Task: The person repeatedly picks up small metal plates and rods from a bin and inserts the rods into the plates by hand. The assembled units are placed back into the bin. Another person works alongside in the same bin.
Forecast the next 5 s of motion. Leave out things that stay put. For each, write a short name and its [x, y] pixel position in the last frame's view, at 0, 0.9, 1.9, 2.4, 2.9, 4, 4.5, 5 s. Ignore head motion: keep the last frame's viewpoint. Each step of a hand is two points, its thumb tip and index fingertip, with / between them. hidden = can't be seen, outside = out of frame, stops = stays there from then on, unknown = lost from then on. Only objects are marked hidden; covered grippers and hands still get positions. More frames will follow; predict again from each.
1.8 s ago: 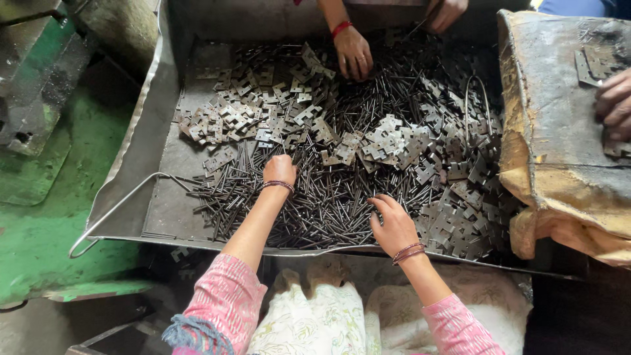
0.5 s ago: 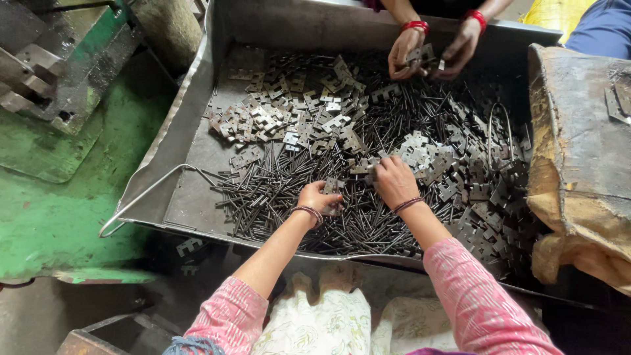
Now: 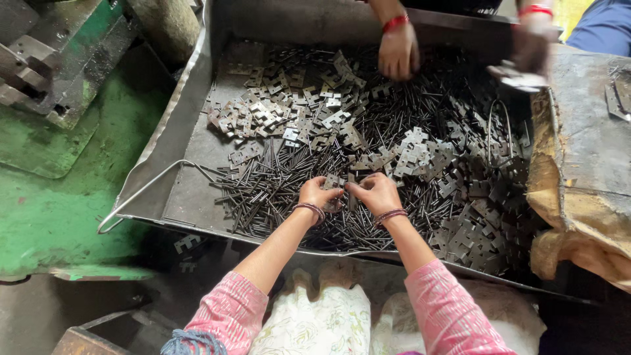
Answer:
notched metal hinge plate: [333, 185] [340, 182] [335, 191] [336, 192] [337, 192] [351, 195] hidden hidden
notched metal hinge plate: [352, 182] [344, 192] [338, 197] [339, 198] [339, 198] [355, 198] hidden hidden
notched metal hinge plate: [246, 152] [246, 152] [246, 152] [246, 152] [246, 152] [246, 152] [253, 146] [274, 156]
left hand: [340, 190]/[334, 183] [341, 186]/[343, 180] [333, 180]/[335, 181] [335, 179]/[335, 182] [336, 179]/[338, 181] [340, 179]/[336, 169] [251, 156]/[252, 156] [292, 172]/[297, 172]
right hand: [349, 187]/[363, 189] [338, 198]/[352, 179] [338, 208]/[348, 182] [335, 208]/[350, 181] [335, 209]/[349, 181] [357, 205]/[361, 190] unknown

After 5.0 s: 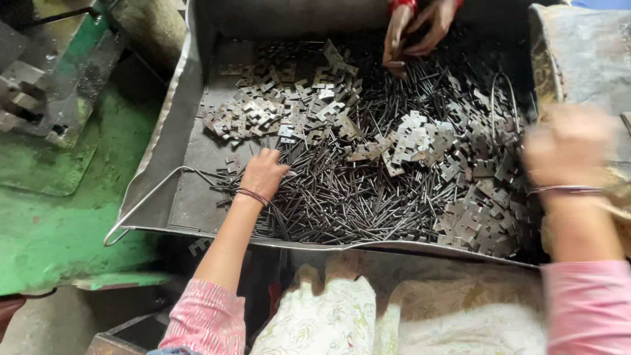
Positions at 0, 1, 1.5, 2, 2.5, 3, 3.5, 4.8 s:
notched metal hinge plate: [262, 158] [312, 180] [312, 174] [342, 191] [341, 195] [336, 195] [335, 198] [343, 206]
notched metal hinge plate: hidden hidden hidden hidden [395, 157] [380, 187] hidden [348, 201]
left hand: [280, 174]/[285, 173] [314, 180]/[314, 172] [319, 185]/[315, 171] [344, 203]/[345, 185] [342, 205]/[344, 186] [337, 199]/[341, 188] [335, 200]/[339, 189] [336, 191]/[347, 197]
right hand: [498, 148]/[503, 138] [338, 188]/[338, 184] [360, 200]/[359, 196] [366, 199]/[368, 192] [393, 167]/[399, 159] [391, 192]/[388, 186] [380, 200]/[376, 194] [357, 204]/[344, 197]

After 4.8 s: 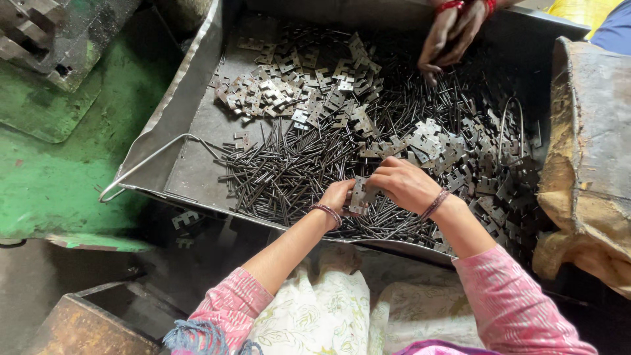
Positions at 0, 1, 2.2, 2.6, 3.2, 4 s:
left hand: [354, 180]/[363, 188] [360, 192]/[364, 189] [236, 147]/[238, 146] [237, 162]/[237, 153] [239, 149]/[235, 143] [348, 149]/[350, 148]
right hand: [380, 193]/[369, 184] [358, 209]/[367, 187] unknown

